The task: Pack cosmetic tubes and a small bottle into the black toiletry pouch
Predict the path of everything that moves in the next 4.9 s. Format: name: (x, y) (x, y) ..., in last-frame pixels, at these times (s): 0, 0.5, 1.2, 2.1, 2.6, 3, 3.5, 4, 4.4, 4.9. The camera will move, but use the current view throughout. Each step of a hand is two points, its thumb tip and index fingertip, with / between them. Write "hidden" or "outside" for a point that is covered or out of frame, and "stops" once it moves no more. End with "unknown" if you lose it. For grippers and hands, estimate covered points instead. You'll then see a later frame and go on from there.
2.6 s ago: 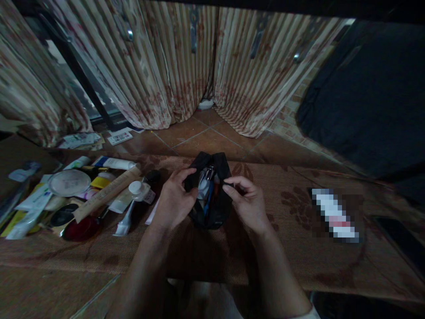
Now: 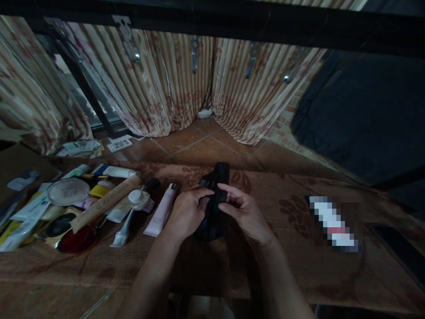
left hand: (207, 199)/(219, 193) (210, 197)/(222, 188) (196, 187)/(197, 189) (202, 190)/(206, 190) (205, 195)/(210, 190) (206, 194)/(209, 194) (206, 194)/(207, 199) (204, 193)/(209, 192) stops
right hand: (218, 206)/(217, 186) (216, 197)/(219, 184) (236, 187)/(233, 183) (237, 188)/(237, 183) (235, 188)/(233, 186) (232, 189)/(230, 183) (233, 187)/(229, 192) (236, 187)/(232, 189) (238, 186)/(235, 186) (235, 195)/(233, 189)

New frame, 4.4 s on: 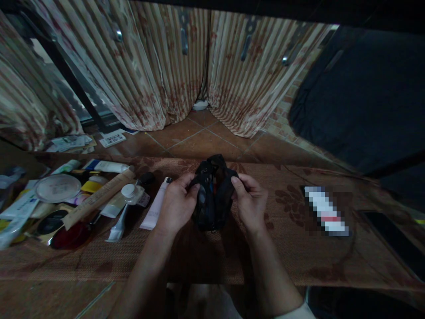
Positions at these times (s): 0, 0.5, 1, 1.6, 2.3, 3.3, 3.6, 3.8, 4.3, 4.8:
left hand: (198, 186)/(203, 186) (198, 185)/(203, 185) (198, 185)/(204, 184) (197, 184)/(197, 188) (181, 177)/(186, 173) (201, 175)/(195, 169) (199, 174)/(197, 171) (204, 175)/(199, 170) (207, 179)/(203, 170) (206, 178)/(207, 172)
right hand: (234, 178)/(231, 177) (231, 187)/(229, 181) (228, 182)/(229, 184) (229, 181)/(228, 180) (249, 175)/(248, 174) (227, 180)/(227, 176) (231, 178)/(230, 175) (230, 178)/(229, 176) stops

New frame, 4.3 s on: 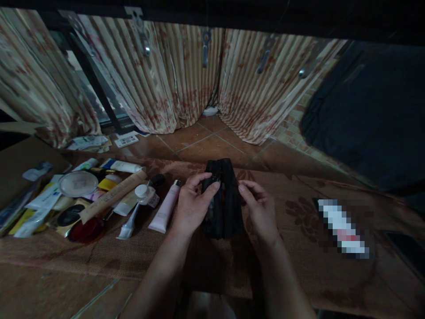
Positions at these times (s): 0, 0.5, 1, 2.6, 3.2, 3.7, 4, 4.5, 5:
right hand: (239, 185)/(238, 184) (238, 186)/(237, 184) (238, 186)/(236, 184) (224, 197)/(228, 171) (219, 204)/(224, 173) (221, 200)/(226, 171) (244, 189)/(247, 169) (234, 188)/(239, 176) (237, 187)/(239, 178)

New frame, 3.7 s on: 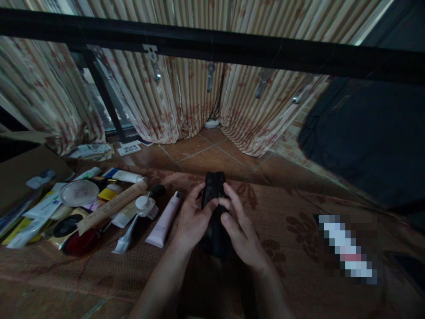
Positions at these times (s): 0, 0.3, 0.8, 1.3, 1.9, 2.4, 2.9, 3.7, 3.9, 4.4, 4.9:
right hand: (222, 215)/(227, 185) (245, 204)/(248, 184) (235, 203)/(240, 190) (238, 202)/(240, 192) (250, 201)/(247, 196) (248, 200)/(246, 197) (245, 201)/(242, 198) (246, 202)/(253, 224) (245, 203)/(253, 225) (243, 203)/(251, 224) (243, 203)/(249, 222)

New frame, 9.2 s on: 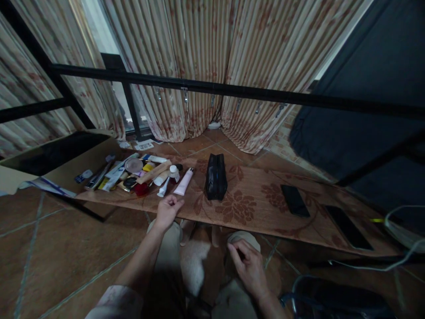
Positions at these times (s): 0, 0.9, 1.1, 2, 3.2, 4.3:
left hand: (184, 201)/(174, 206) (179, 203)/(171, 207) (179, 204)/(170, 208) (177, 206)/(169, 211) (193, 184)/(185, 190) (214, 168)/(208, 177)
right hand: (231, 247)/(232, 257) (241, 250)/(240, 259) (240, 251)/(239, 261) (240, 257)/(240, 266) (250, 219)/(249, 232) (222, 170)/(225, 179)

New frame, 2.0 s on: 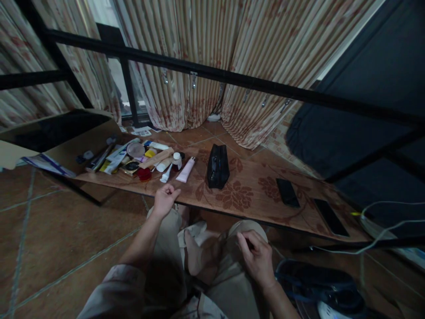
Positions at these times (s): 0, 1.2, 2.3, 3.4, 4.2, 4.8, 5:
left hand: (181, 191)/(173, 195) (198, 171)/(190, 177) (217, 157)/(210, 166) (220, 157)/(215, 166) (217, 153)/(215, 161) (220, 156)/(213, 164) (219, 157)/(213, 165)
right hand: (240, 237)/(238, 244) (250, 204)/(249, 216) (225, 160)/(227, 169) (226, 162)/(230, 172) (230, 157)/(231, 165) (232, 157)/(232, 167) (232, 158)/(234, 168)

